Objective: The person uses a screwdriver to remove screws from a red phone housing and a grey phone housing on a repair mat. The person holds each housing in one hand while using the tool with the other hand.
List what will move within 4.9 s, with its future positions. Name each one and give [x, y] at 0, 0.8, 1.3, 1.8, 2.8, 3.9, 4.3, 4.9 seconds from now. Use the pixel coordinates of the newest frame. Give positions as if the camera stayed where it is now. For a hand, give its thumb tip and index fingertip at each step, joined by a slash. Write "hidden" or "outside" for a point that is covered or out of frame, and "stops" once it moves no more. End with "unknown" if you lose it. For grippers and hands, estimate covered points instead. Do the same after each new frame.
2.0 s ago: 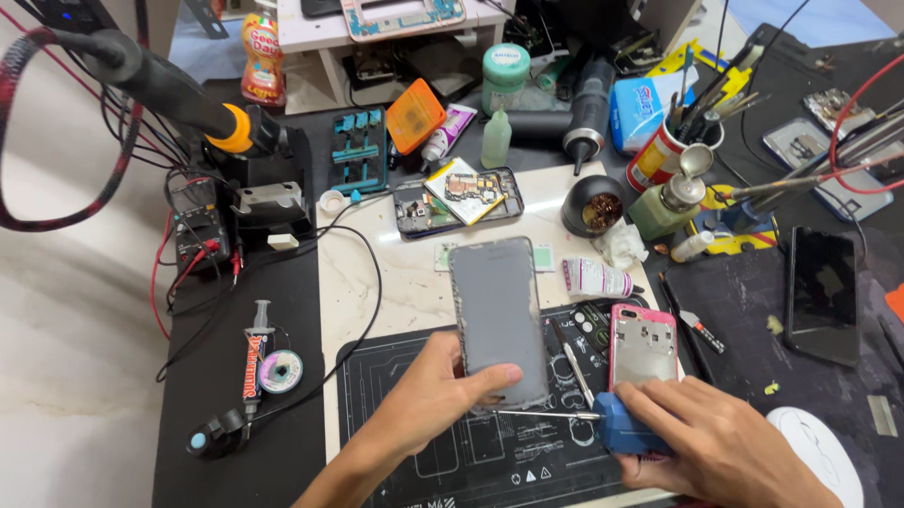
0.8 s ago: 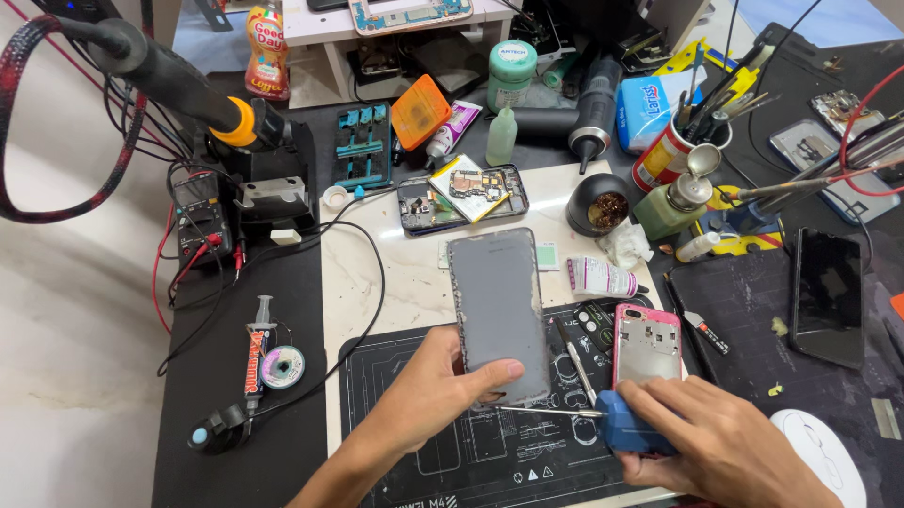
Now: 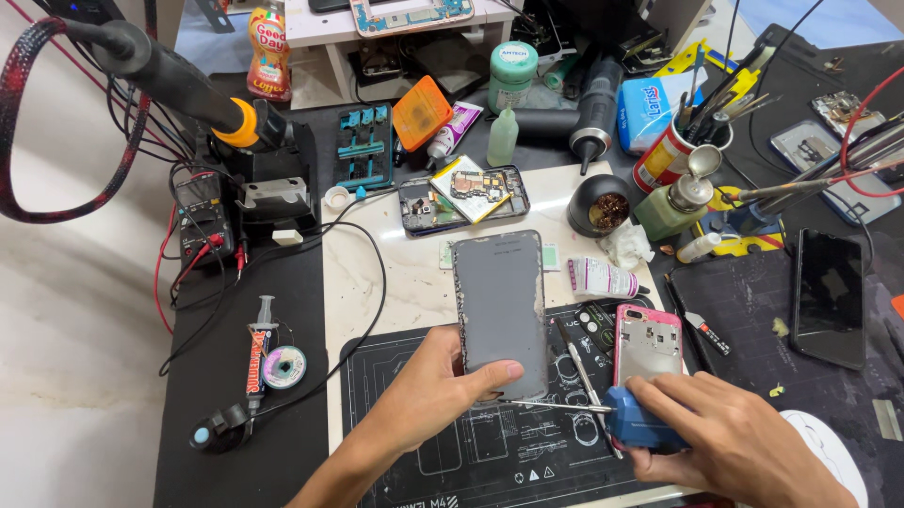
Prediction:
grey phone back cover: [500, 315] [483, 321] [480, 318] [479, 317] [461, 299] [458, 294] [450, 293] [474, 304]
blue electric screwdriver: [644, 419] [677, 405] [660, 416] [659, 416] [643, 413] [607, 431] [607, 430] [612, 423]
left hand: [516, 368]/[517, 361] [497, 363]/[495, 355] [492, 361]/[492, 359] [492, 361]/[492, 356] [487, 335]/[492, 324] [470, 315]/[489, 322] [464, 311]/[487, 314] [479, 321]/[497, 321]
right hand: [637, 459]/[636, 387] [674, 448]/[672, 372] [659, 454]/[656, 381] [662, 458]/[658, 383] [622, 447]/[633, 381] [591, 464]/[591, 392] [590, 463]/[594, 390] [590, 453]/[595, 391]

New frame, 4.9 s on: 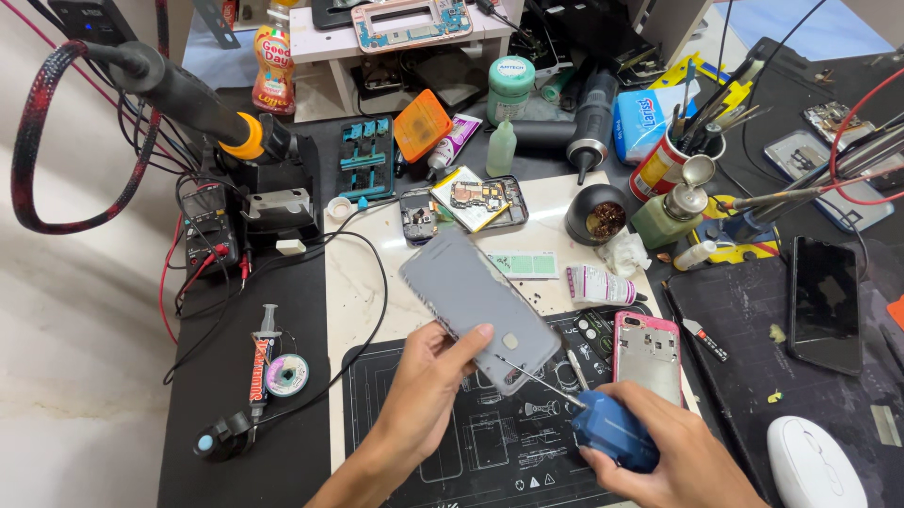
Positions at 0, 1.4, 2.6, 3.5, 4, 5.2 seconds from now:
grey phone back cover: [479, 310] [482, 313] [482, 315] [460, 309] [483, 314] [502, 325]
blue electric screwdriver: [614, 430] [609, 431] [618, 423] [593, 445] [629, 418] [622, 420]
left hand: [484, 327]/[501, 327] [491, 334]/[502, 336] [491, 338]/[505, 338] [478, 335]/[493, 335] [469, 324]/[500, 343] [486, 331]/[517, 352]
right hand: [593, 460]/[597, 398] [590, 461]/[594, 392] [600, 449]/[603, 380] [575, 466]/[588, 398] [606, 445]/[623, 378] [602, 448]/[610, 383]

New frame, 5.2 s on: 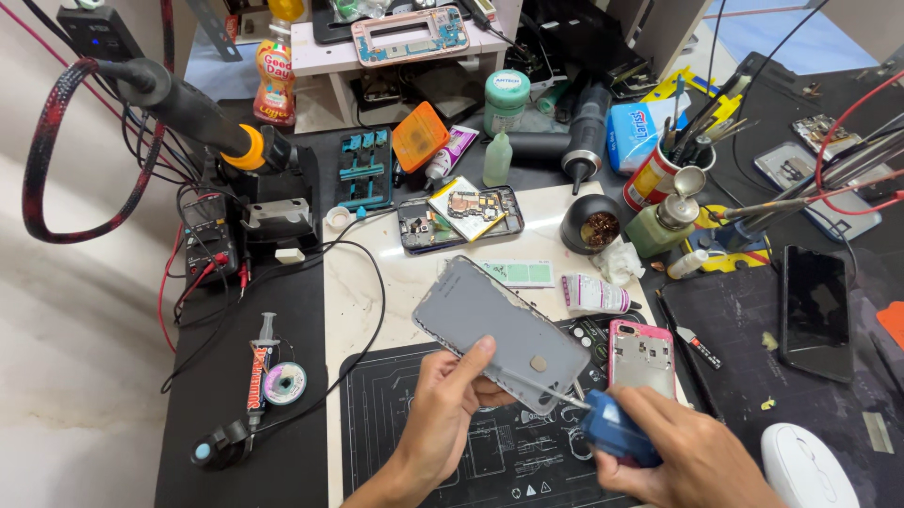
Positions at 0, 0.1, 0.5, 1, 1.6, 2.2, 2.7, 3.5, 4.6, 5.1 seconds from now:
grey phone back cover: [500, 334] [501, 333] [495, 333] [501, 335] [489, 327] [471, 315] [448, 304] [445, 304] [588, 404] [650, 455]
blue electric screwdriver: [620, 429] [615, 436] [619, 432] [613, 439] [616, 441] [627, 432] [642, 427] [650, 417] [674, 454] [764, 507]
left hand: [485, 341]/[515, 361] [484, 340]/[514, 360] [479, 340]/[512, 360] [483, 344]/[515, 359] [473, 339]/[500, 358] [454, 327]/[483, 346] [435, 317]/[470, 330] [435, 317]/[469, 328] [546, 409]/[566, 355] [557, 486]/[557, 478]
right hand: [600, 457]/[607, 393] [602, 465]/[602, 395] [600, 463]/[608, 393] [605, 471]/[606, 405] [600, 471]/[609, 404] [601, 459]/[615, 390] [620, 454]/[634, 390] [621, 447]/[640, 378] [650, 484]/[640, 440] outside/[722, 481]

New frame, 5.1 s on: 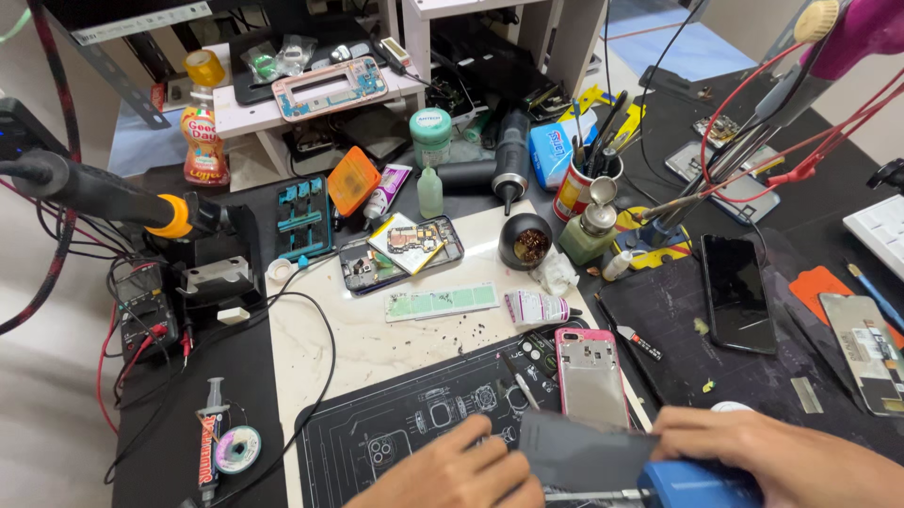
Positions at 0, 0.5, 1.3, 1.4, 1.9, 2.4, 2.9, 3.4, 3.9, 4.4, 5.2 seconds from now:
grey phone back cover: [593, 454] [576, 504] [585, 432] [583, 443] [609, 383] [604, 378] [519, 439] [400, 397] [409, 410] stops
blue electric screwdriver: [696, 487] [692, 482] [684, 474] [681, 482] [703, 425] [698, 418] [592, 474] [582, 413] [575, 414] [577, 415] [548, 436]
left hand: [510, 503]/[509, 494] outside [515, 492]/[502, 475] [505, 506]/[492, 493] [440, 350]/[427, 346] [449, 327]/[451, 323] [491, 480]/[501, 447] [411, 396]/[413, 378] [423, 413]/[428, 404] [426, 410]/[430, 399] [430, 408]/[436, 400]
right hand: outside/[659, 467] outside outside/[641, 465] outside/[642, 472] [706, 476]/[679, 398] [682, 469]/[662, 396] outside/[553, 455] [566, 449]/[553, 382] [562, 450]/[564, 377] [563, 449]/[565, 378] [531, 466]/[541, 398]

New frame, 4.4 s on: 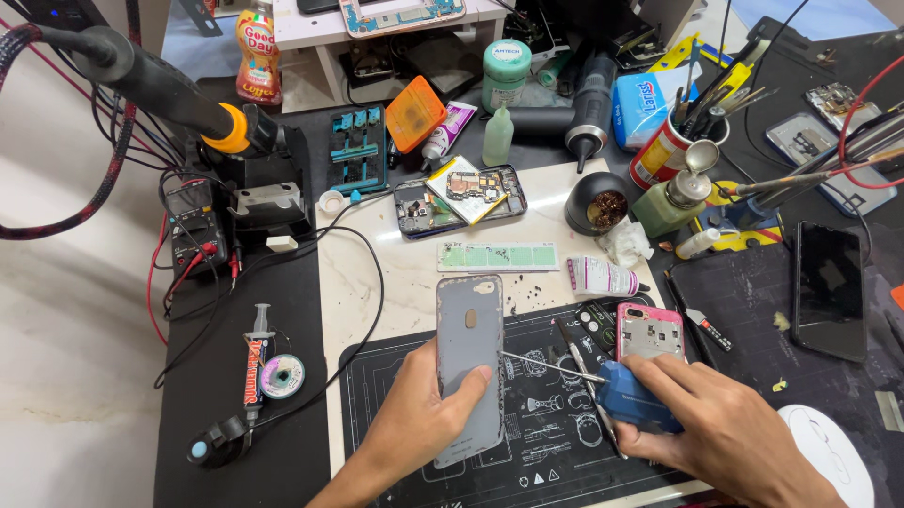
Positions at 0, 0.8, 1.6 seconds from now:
blue electric screwdriver: [637, 398] [604, 415] [599, 419]
right hand: [616, 429]/[629, 358] [581, 442]/[600, 375] [578, 446]/[593, 378]

